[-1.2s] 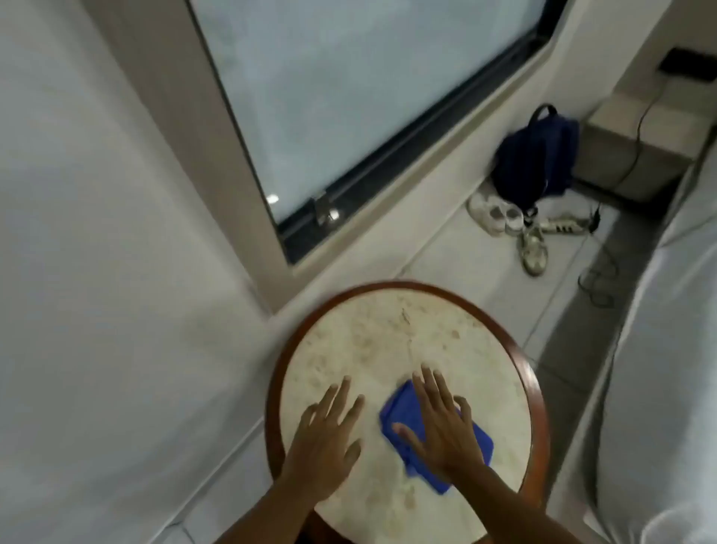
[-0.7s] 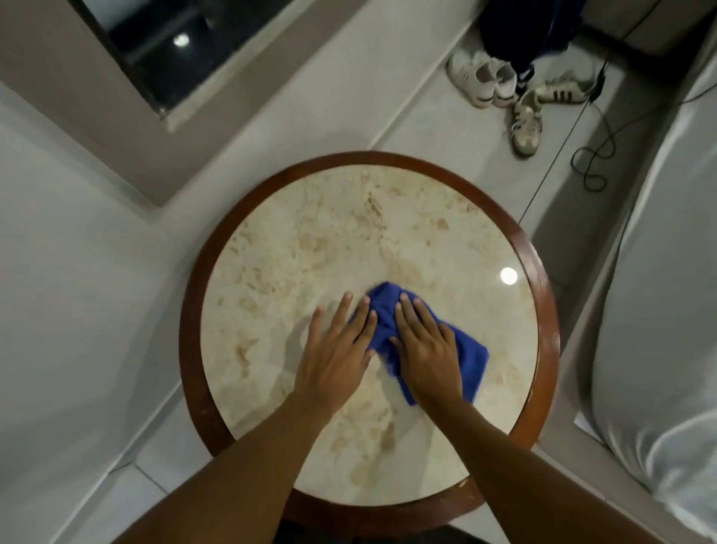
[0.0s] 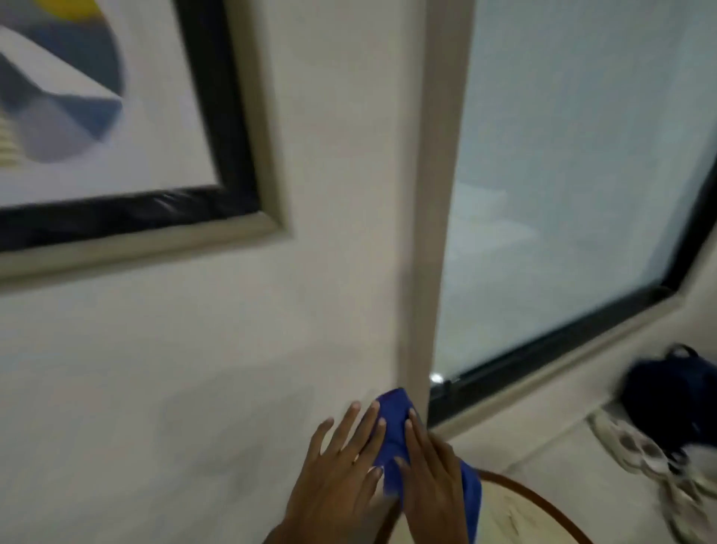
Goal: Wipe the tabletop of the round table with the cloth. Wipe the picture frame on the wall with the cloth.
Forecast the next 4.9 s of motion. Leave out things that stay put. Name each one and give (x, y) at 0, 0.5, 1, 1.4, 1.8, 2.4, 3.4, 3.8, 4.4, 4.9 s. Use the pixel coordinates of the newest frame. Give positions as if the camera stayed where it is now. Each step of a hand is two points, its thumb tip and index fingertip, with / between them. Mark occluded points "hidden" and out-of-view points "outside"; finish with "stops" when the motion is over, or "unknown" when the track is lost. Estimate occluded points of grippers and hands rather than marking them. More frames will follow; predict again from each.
blue cloth: (426, 462) (119, 267) (119, 214) outside (98, 251) (194, 249) (191, 239) (189, 234) outside (96, 268)
left hand: (378, 485)/(380, 445) outside outside outside outside outside outside outside outside outside
right hand: (403, 444)/(402, 432) (190, 249)/(199, 244) (132, 178)/(229, 186) outside/(28, 239) (115, 226)/(188, 226) (206, 224)/(261, 215) unknown

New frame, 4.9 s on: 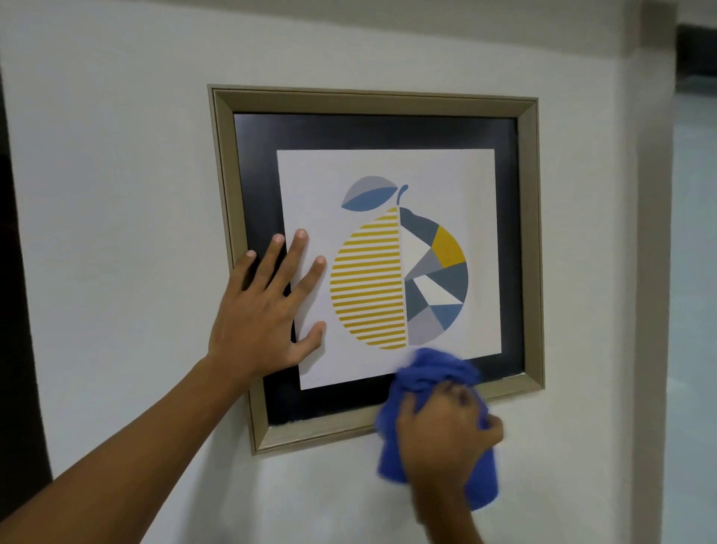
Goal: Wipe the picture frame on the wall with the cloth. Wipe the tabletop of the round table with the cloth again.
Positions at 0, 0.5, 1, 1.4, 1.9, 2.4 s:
blue cloth: (437, 424) (389, 434) (402, 428) (459, 457) outside outside
left hand: (323, 319)/(313, 252) (319, 321)/(310, 255) (324, 322)/(314, 257) (477, 446)/(474, 375) outside outside
right hand: (396, 408)/(428, 401) (378, 409)/(401, 405) (359, 404)/(396, 384) (492, 458)/(478, 432) outside outside

